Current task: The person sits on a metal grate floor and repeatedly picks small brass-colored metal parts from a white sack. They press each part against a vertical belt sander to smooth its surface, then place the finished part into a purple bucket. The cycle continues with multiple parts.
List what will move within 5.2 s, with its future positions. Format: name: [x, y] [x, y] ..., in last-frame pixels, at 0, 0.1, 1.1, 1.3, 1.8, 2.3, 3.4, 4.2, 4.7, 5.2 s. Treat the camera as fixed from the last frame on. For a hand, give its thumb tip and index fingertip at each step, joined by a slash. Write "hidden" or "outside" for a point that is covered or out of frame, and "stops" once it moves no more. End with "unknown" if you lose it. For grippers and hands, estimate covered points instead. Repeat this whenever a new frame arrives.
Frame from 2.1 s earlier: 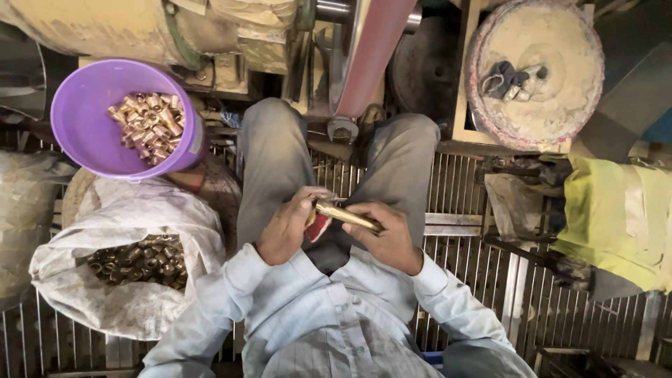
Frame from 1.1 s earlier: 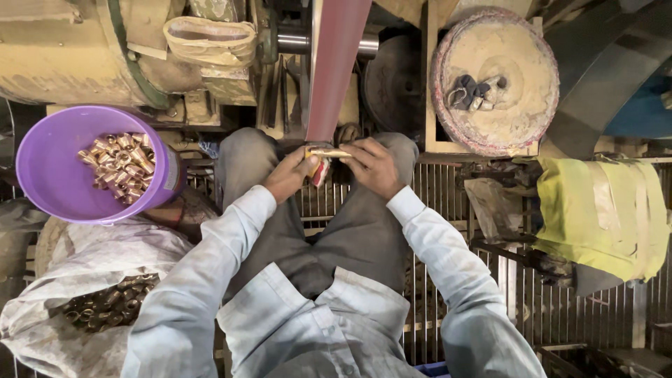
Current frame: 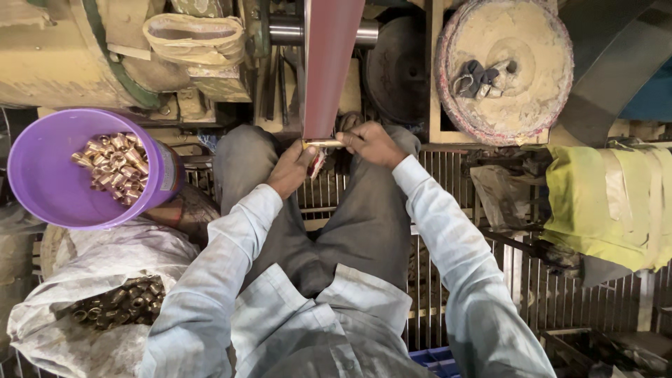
tapered brass rod: [331, 143] [333, 141] [331, 141] [326, 140] [338, 142] [282, 223] [271, 259] stops
small brass fitting: [313, 142] [311, 141] [312, 141] [311, 141] [312, 143] [261, 217] hidden hidden hidden hidden
red and yellow pad: [315, 161] [314, 161] [315, 160] [314, 159] [316, 163] [268, 234] hidden hidden hidden hidden
left hand: [313, 148]/[318, 143] [312, 147]/[319, 143] [312, 147]/[319, 141] [312, 147]/[319, 142] [315, 149]/[320, 147] [251, 220]/[267, 200] [32, 173]/[4, 158] [127, 273]/[118, 280] [156, 258]/[140, 257] [143, 261]/[137, 266]
right hand: [339, 137]/[346, 149] [338, 133]/[343, 149] [336, 145]/[337, 135] [338, 140]/[339, 141] [336, 129]/[339, 154] [289, 235]/[289, 220] [278, 269]/[284, 258] stops

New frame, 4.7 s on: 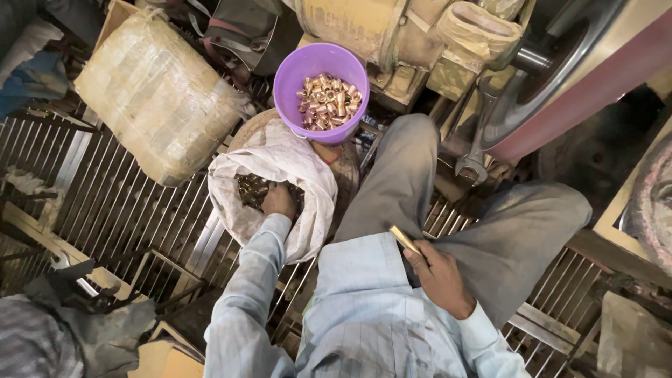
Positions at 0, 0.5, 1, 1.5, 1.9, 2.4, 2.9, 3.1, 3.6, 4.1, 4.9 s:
tapered brass rod: [405, 242] [403, 240] [402, 243] [432, 251] [436, 254] [433, 258] [436, 254] [451, 258] [480, 266] [485, 257] [509, 187]
small brass fitting: hidden hidden [354, 221] [409, 239] [419, 243] [417, 245] [422, 242] [433, 239] [461, 248] [463, 240] [488, 177]
red and yellow pad: hidden hidden hidden hidden hidden hidden hidden hidden hidden [448, 243] [477, 191]
left hand: [292, 190]/[283, 182] [285, 186]/[278, 187] [346, 226]/[345, 224] [406, 243]/[415, 236] [412, 242]/[420, 237] [418, 259]/[427, 244] [425, 253]/[433, 239] [420, 237]/[422, 201] [382, 229]/[383, 200] [455, 254]/[471, 241] [488, 185]/[491, 189]
right hand: [409, 250]/[410, 248] [407, 250]/[407, 245] [407, 258]/[411, 240] [436, 267]/[445, 248] [439, 267]/[450, 250] [434, 275]/[447, 256] [447, 263]/[432, 270] [451, 267]/[439, 267] [485, 280]/[468, 280] [489, 270]/[474, 266] [508, 195]/[518, 183]

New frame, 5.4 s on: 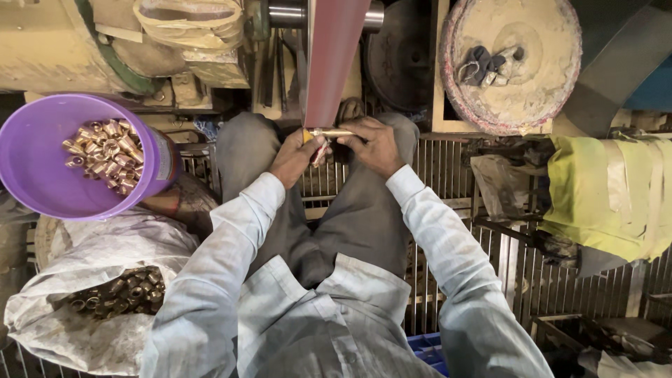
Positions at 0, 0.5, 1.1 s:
tapered brass rod: [337, 132] [339, 133] [336, 156]
small brass fitting: [317, 131] [318, 133] [317, 154]
red and yellow pad: [317, 149] [317, 151] [313, 165]
left hand: [321, 137]/[328, 136] [322, 136]/[328, 139] [324, 164]/[322, 154]
right hand: [339, 139]/[340, 124] [341, 140]/[342, 125] [349, 153]/[347, 161]

